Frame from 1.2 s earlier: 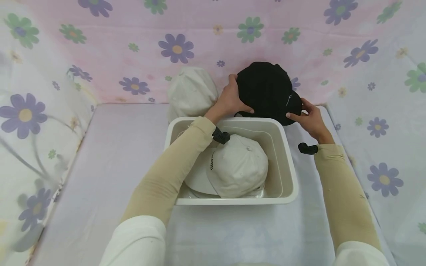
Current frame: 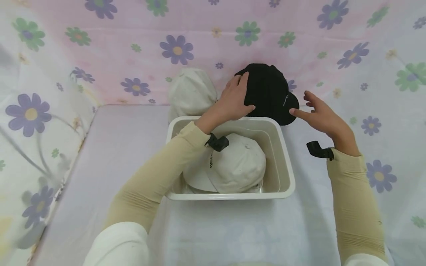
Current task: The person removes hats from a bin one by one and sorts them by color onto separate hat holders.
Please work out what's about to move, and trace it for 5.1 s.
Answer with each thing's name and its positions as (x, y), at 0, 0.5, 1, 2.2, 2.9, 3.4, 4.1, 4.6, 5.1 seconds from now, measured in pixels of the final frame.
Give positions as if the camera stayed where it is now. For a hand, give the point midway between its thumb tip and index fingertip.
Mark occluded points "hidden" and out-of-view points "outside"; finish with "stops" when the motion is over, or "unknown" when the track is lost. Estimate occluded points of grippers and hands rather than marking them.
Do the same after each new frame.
white baseball cap: (231, 164) (231, 164) (231, 164) (237, 169) (237, 170) (238, 170) (239, 169) (241, 161) (241, 154)
left hand: (246, 90) (250, 118) (246, 149) (244, 154) (242, 154) (241, 157) (240, 152) (238, 144) (236, 130)
right hand: (294, 99) (279, 129) (262, 161) (263, 169) (263, 169) unknown

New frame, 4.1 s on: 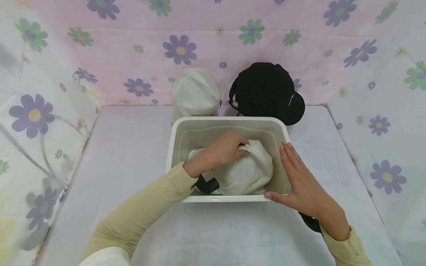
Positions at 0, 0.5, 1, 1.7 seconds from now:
white baseball cap: (243, 170) (245, 162) (246, 155) hidden
left hand: (245, 153) (243, 145) (241, 131) unknown

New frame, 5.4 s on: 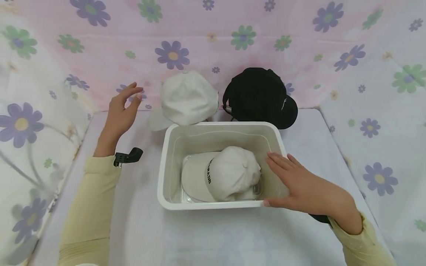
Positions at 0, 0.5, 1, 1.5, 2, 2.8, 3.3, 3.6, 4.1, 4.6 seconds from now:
left hand: (136, 91) (123, 109) (134, 115) (145, 120) (150, 120) (148, 118) (147, 114) (148, 114) (156, 113) (157, 113)
right hand: (258, 176) (209, 105) (191, 73) (197, 81) (207, 87) (207, 85) (203, 76) (199, 86) (194, 87) (202, 93)

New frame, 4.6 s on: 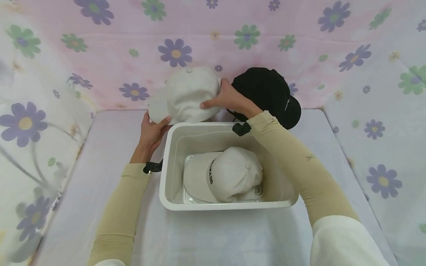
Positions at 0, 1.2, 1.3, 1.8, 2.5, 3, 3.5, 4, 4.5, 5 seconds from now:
left hand: (159, 112) (156, 110) (157, 110) (164, 114) (162, 126) (134, 105) (195, 99) (244, 124) (253, 140) (249, 159)
right hand: (204, 94) (208, 95) (207, 96) (209, 104) (214, 105) (251, 120) (274, 165) (272, 173) (269, 176) (269, 176)

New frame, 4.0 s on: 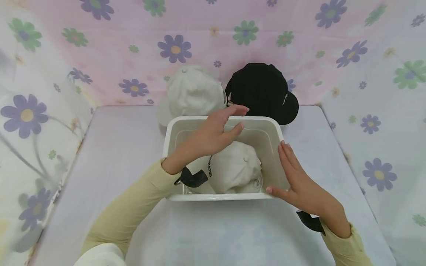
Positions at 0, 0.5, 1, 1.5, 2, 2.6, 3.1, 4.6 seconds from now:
white baseball cap: (230, 168) (230, 168) (230, 168) (231, 170) (232, 170) (231, 169) (231, 166) (211, 95)
left hand: (243, 118) (251, 135) (248, 154) (243, 162) (242, 161) (243, 153) (242, 146) (204, 59)

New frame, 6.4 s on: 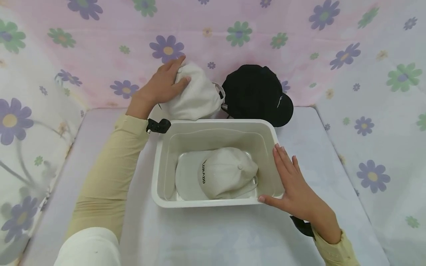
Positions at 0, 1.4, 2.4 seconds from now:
white baseball cap: (192, 94) (179, 92) hidden
left hand: (182, 66) (133, 116) unknown
right hand: (262, 174) (192, 113) unknown

